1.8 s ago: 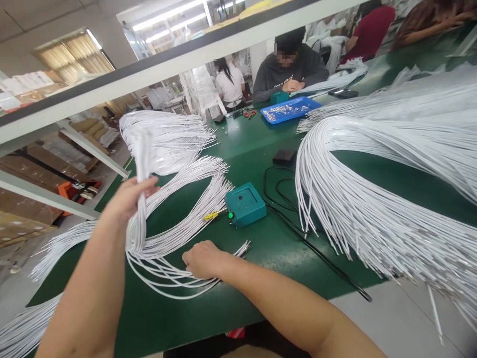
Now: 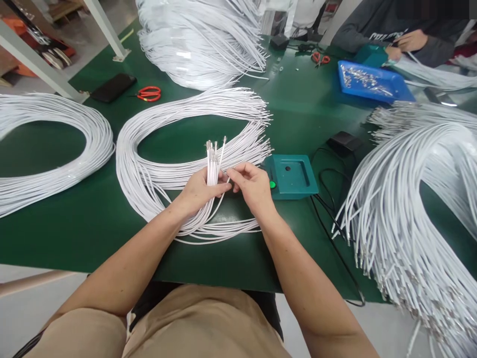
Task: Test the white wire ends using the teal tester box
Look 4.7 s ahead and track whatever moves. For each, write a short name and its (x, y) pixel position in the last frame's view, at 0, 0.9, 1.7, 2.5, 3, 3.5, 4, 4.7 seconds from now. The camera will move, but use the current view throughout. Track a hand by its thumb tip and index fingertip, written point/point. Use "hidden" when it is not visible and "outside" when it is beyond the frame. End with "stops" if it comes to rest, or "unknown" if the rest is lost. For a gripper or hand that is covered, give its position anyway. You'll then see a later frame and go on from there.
left hand: (232, 185)/(224, 180) (233, 188)/(224, 181) (229, 185)/(230, 169) (227, 180)/(226, 168) (227, 180)/(227, 170) (228, 180)/(224, 162) (235, 193)/(226, 186) (236, 189)/(224, 185)
right hand: (228, 169)/(231, 177) (233, 163)/(233, 179) (235, 173)/(234, 175) (254, 169)/(247, 173) (264, 161)/(265, 149) (205, 209)/(210, 210) (238, 167)/(240, 172) (250, 158)/(240, 167)

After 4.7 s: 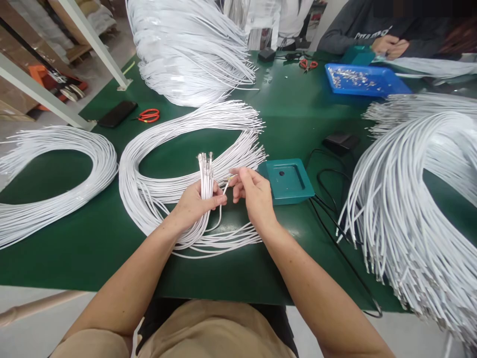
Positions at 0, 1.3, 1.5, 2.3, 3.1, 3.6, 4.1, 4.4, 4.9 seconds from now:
left hand: (229, 197)/(217, 194) (224, 193)/(216, 184) (223, 195)/(224, 178) (223, 186)/(221, 176) (225, 186)/(224, 180) (224, 187)/(223, 179) (221, 186)/(221, 178) stops
right hand: (238, 167)/(230, 176) (223, 181)/(223, 188) (224, 184)/(225, 191) (245, 180)/(239, 181) (229, 178)/(227, 181) (230, 181)/(227, 186) (248, 179)/(242, 183) (247, 178)/(241, 182) (255, 171)/(254, 161)

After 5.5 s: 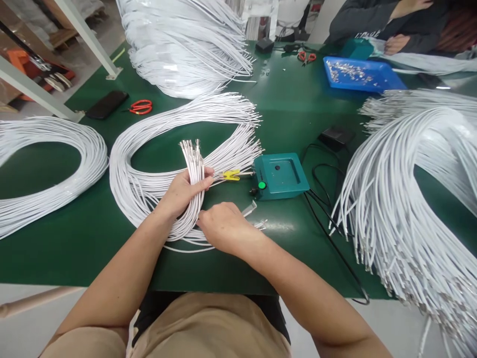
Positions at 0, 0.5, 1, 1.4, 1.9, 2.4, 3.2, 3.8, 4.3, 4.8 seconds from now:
left hand: (214, 179)/(212, 173) (223, 193)/(217, 182) (218, 189)/(208, 183) (218, 186)/(209, 182) (223, 191)/(212, 186) (219, 187)/(211, 183) (218, 188)/(218, 169) (218, 184)/(217, 171) stops
right hand: (204, 221)/(205, 225) (214, 178)/(220, 182) (213, 179)/(221, 181) (220, 173)/(222, 181) (221, 168)/(226, 184) (223, 165)/(220, 176) (222, 174)/(222, 182) (236, 172)/(232, 172) (242, 172)/(237, 178) (254, 165)/(255, 154)

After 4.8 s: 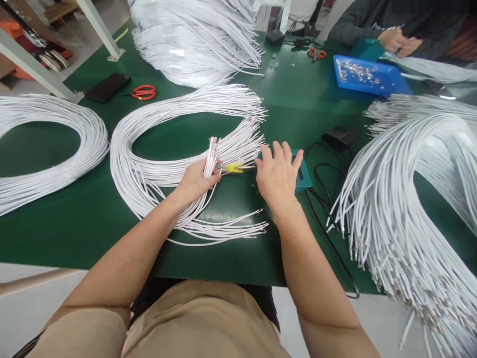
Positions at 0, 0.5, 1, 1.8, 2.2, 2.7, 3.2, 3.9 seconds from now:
right hand: (259, 159)/(260, 148) (204, 198)/(206, 204) (236, 162)/(228, 165) (228, 169)/(225, 176) (243, 163)/(239, 162) (247, 167)/(240, 170) (254, 159)/(255, 151) (200, 203)/(199, 207)

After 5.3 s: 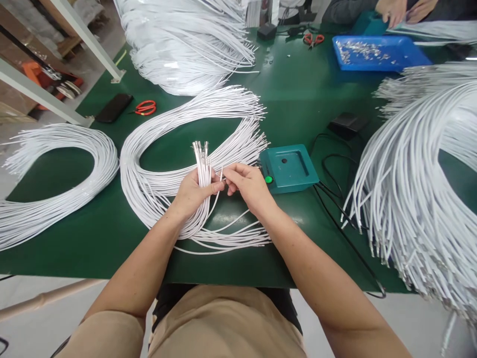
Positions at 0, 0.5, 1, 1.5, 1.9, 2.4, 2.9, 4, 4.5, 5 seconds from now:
left hand: (225, 185)/(214, 178) (227, 186)/(216, 180) (224, 185)/(224, 166) (224, 185)/(225, 165) (222, 189)/(226, 171) (221, 187)/(224, 170) (222, 183)/(222, 166) (227, 181)/(225, 167) (223, 179)/(219, 164) (218, 181)/(217, 170)
right hand: (224, 171)/(227, 180) (222, 173)/(223, 178) (226, 174)/(228, 179) (216, 177)/(219, 180) (223, 177)/(221, 186) (226, 173)/(227, 180) (229, 172)/(228, 172) (241, 170)/(241, 172) (251, 162)/(250, 150) (210, 217)/(217, 223)

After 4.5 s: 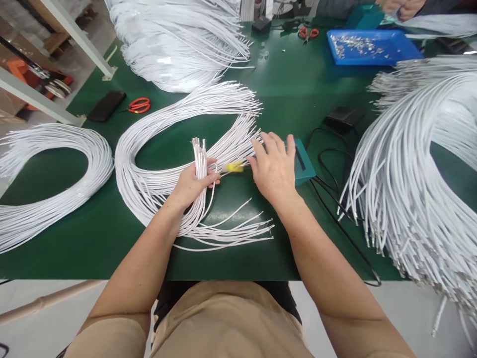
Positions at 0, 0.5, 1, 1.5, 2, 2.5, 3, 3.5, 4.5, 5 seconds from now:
left hand: (221, 175)/(216, 161) (216, 177)/(215, 166) (229, 191)/(231, 185) (223, 183)/(212, 175) (224, 182)/(213, 179) (227, 180)/(213, 180) (226, 182)/(211, 181) (224, 183)/(221, 161) (223, 178)/(219, 164) (223, 175)/(220, 163)
right hand: (248, 157)/(247, 145) (209, 214)/(216, 219) (222, 169)/(221, 172) (217, 174)/(219, 176) (216, 172)/(223, 171) (224, 168)/(227, 173) (220, 168)/(223, 171) (226, 174)/(230, 179) (243, 166)/(240, 166) (246, 163)/(239, 167)

